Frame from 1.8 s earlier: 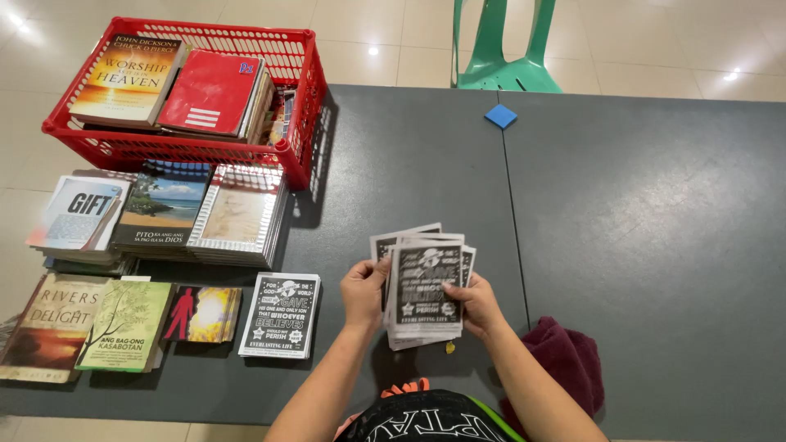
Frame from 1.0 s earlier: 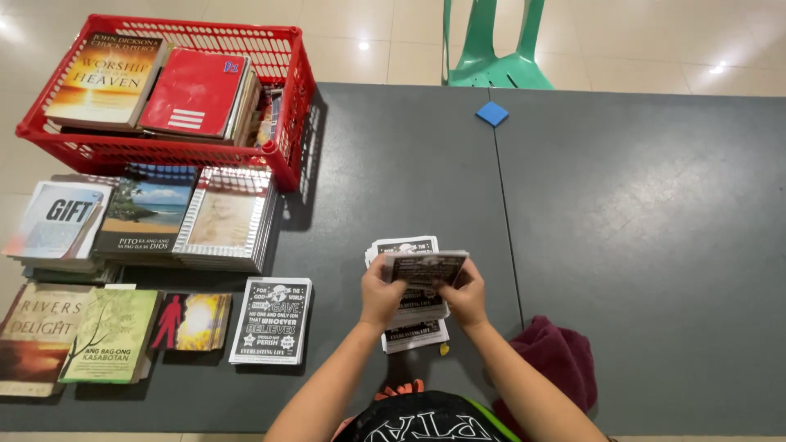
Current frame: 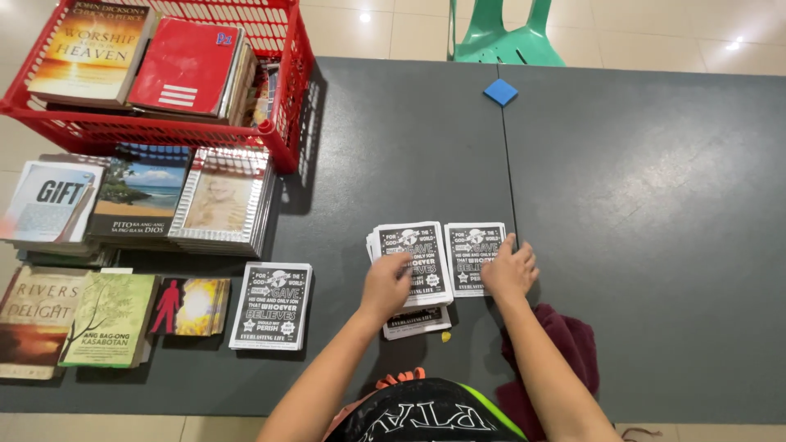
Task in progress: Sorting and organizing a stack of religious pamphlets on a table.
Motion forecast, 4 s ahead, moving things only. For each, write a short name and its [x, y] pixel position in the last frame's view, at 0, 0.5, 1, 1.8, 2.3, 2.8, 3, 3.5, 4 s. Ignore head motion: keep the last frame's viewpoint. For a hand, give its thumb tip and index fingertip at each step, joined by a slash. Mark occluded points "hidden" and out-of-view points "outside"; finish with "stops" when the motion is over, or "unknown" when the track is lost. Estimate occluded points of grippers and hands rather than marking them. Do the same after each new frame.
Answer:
bunch of black-and-white pamphlets: [413, 262] [425, 267] [440, 264] [420, 253] [494, 248] [493, 244] [500, 245] stops
left hand: [407, 273]/[409, 258] [414, 286]/[399, 260] [410, 280]/[387, 249] [398, 272]/[403, 249] [484, 288]/[475, 251] [483, 288]/[489, 268] [425, 279]/[424, 253] [418, 291]/[410, 261] [405, 257]/[403, 238]
right hand: [487, 260]/[515, 233] [438, 266]/[447, 252] [455, 263]/[458, 260] [435, 269]/[433, 252] [508, 257]/[516, 236] [503, 256]/[523, 238] [457, 259]/[469, 248] [454, 271]/[458, 262] [442, 263]/[448, 242]

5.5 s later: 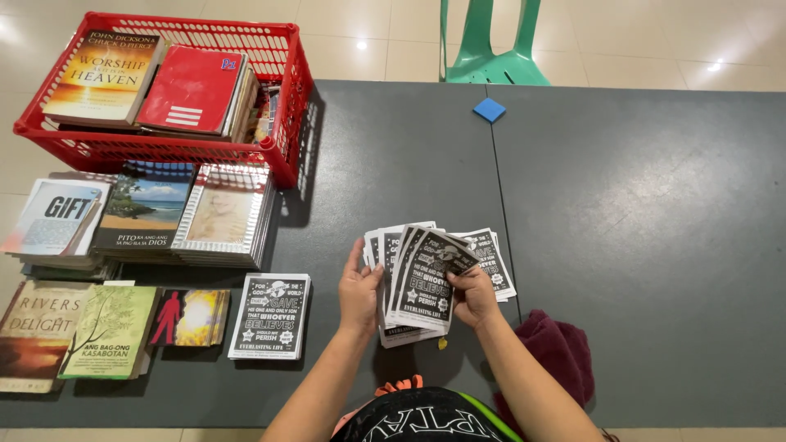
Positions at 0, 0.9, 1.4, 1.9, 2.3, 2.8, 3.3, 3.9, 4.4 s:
bunch of black-and-white pamphlets: [427, 277] [427, 280] [425, 281] [425, 281] [422, 283] [419, 282] [417, 282] [424, 254] [420, 267]
left hand: [380, 265]/[368, 240] [397, 268]/[400, 267] [385, 259]/[390, 261] [374, 263]/[385, 256] [379, 266]/[386, 249] [375, 261]/[353, 231] [376, 256]/[378, 252] [397, 263]/[388, 248] [396, 282]/[396, 256]
right hand: [449, 273]/[446, 261] [448, 272]/[453, 256] [443, 270]/[447, 264] [442, 270]/[443, 258] [442, 270]/[440, 264] [440, 271]/[441, 260] [440, 272]/[440, 260] [445, 265]/[446, 253] [427, 282]/[436, 253]

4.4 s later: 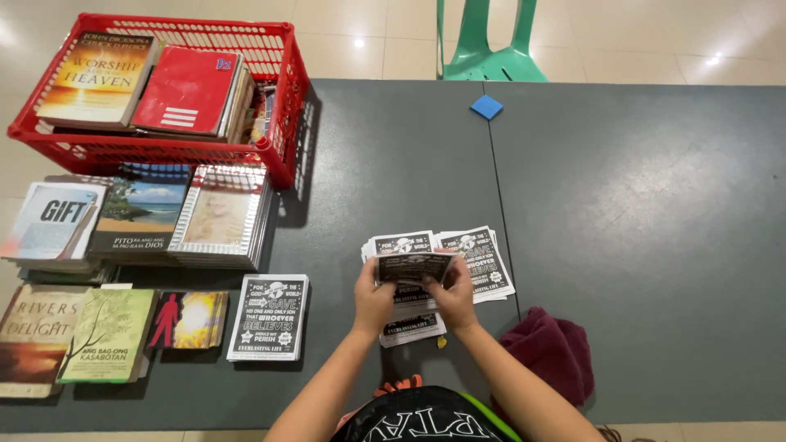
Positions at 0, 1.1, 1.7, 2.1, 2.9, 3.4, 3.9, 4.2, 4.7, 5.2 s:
bunch of black-and-white pamphlets: [414, 270] [467, 260] [475, 269] stops
bunch of black-and-white pamphlets: hidden [405, 275] [419, 282] [421, 280] [406, 265] [416, 268] [418, 265] [419, 273] [414, 270] [410, 273]
left hand: [393, 284]/[393, 258] [407, 290]/[408, 269] [406, 308]/[376, 282] [398, 305]/[375, 281] [388, 282]/[367, 249] [392, 283]/[395, 271] [374, 269]/[356, 249] [383, 269]/[381, 256] [373, 262]/[375, 264] [380, 264]/[375, 260]
right hand: [424, 283]/[433, 254] [465, 269]/[482, 246] [437, 285]/[441, 280] [443, 285]/[445, 283] [439, 270]/[440, 264] [428, 279]/[433, 271] [447, 267]/[445, 263] [445, 272]/[440, 268] [438, 273]/[440, 269] [433, 277]/[434, 268]

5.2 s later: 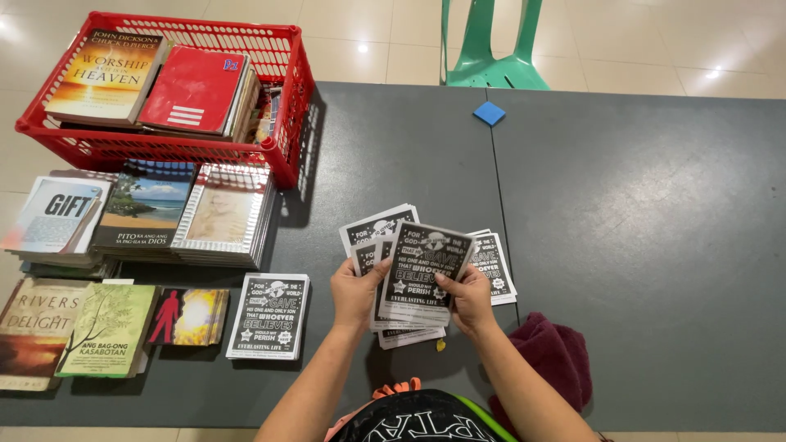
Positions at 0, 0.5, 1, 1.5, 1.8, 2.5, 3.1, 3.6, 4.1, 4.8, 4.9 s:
left hand: [387, 260]/[382, 256] [372, 255]/[380, 255] [358, 251]/[368, 250] [374, 257]/[378, 256] [369, 258]/[375, 259] [368, 269]/[379, 261] [386, 274]/[345, 235] [369, 260]/[374, 256] [368, 257]/[380, 259] [376, 262]/[350, 234] [376, 260]/[371, 240]

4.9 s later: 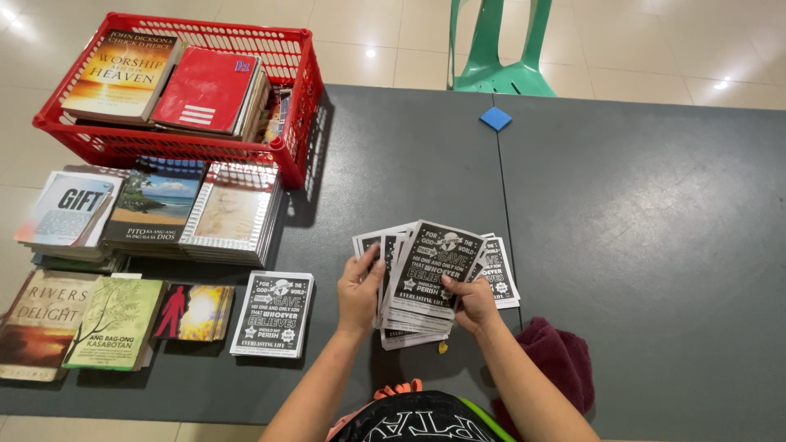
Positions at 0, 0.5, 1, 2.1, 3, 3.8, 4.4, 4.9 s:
bunch of black-and-white pamphlets: [429, 273] [430, 271] [424, 272] [425, 251] [411, 271] [488, 258] [478, 275] [478, 275]
bunch of black-and-white pamphlets: hidden hidden hidden hidden hidden [403, 281] [403, 281] [420, 287]
left hand: [382, 264]/[378, 244] [388, 265]/[384, 268] [377, 264]/[377, 257] [400, 272]/[390, 254] [389, 280]/[387, 262] [482, 285]/[451, 250] [415, 294]/[413, 265] [401, 315]/[384, 286]
right hand: [445, 276]/[443, 268] [444, 276]/[443, 269] [441, 276]/[441, 268] [439, 266]/[441, 263] [431, 282]/[429, 266] [515, 265]/[518, 244] [461, 271]/[467, 261] [434, 286]/[440, 277]

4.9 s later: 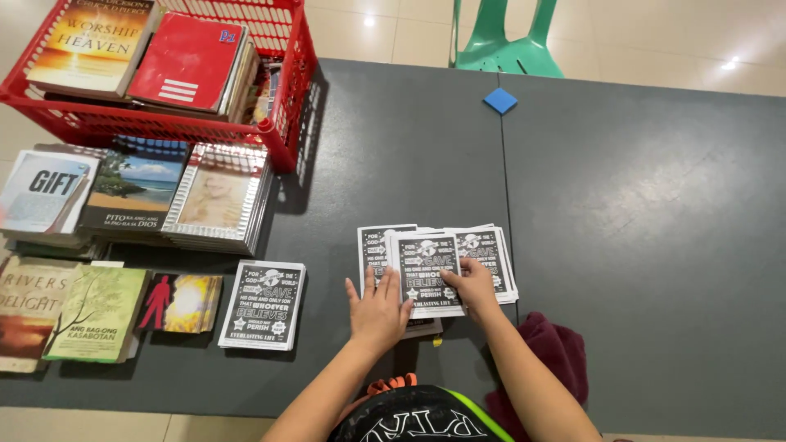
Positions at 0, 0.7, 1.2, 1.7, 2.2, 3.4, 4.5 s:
left hand: [409, 302]/[393, 272] [406, 287]/[381, 250] [407, 279]/[405, 264] [389, 268]/[393, 261] [384, 260]/[374, 231] [382, 241]/[380, 242] [389, 245]/[388, 240]

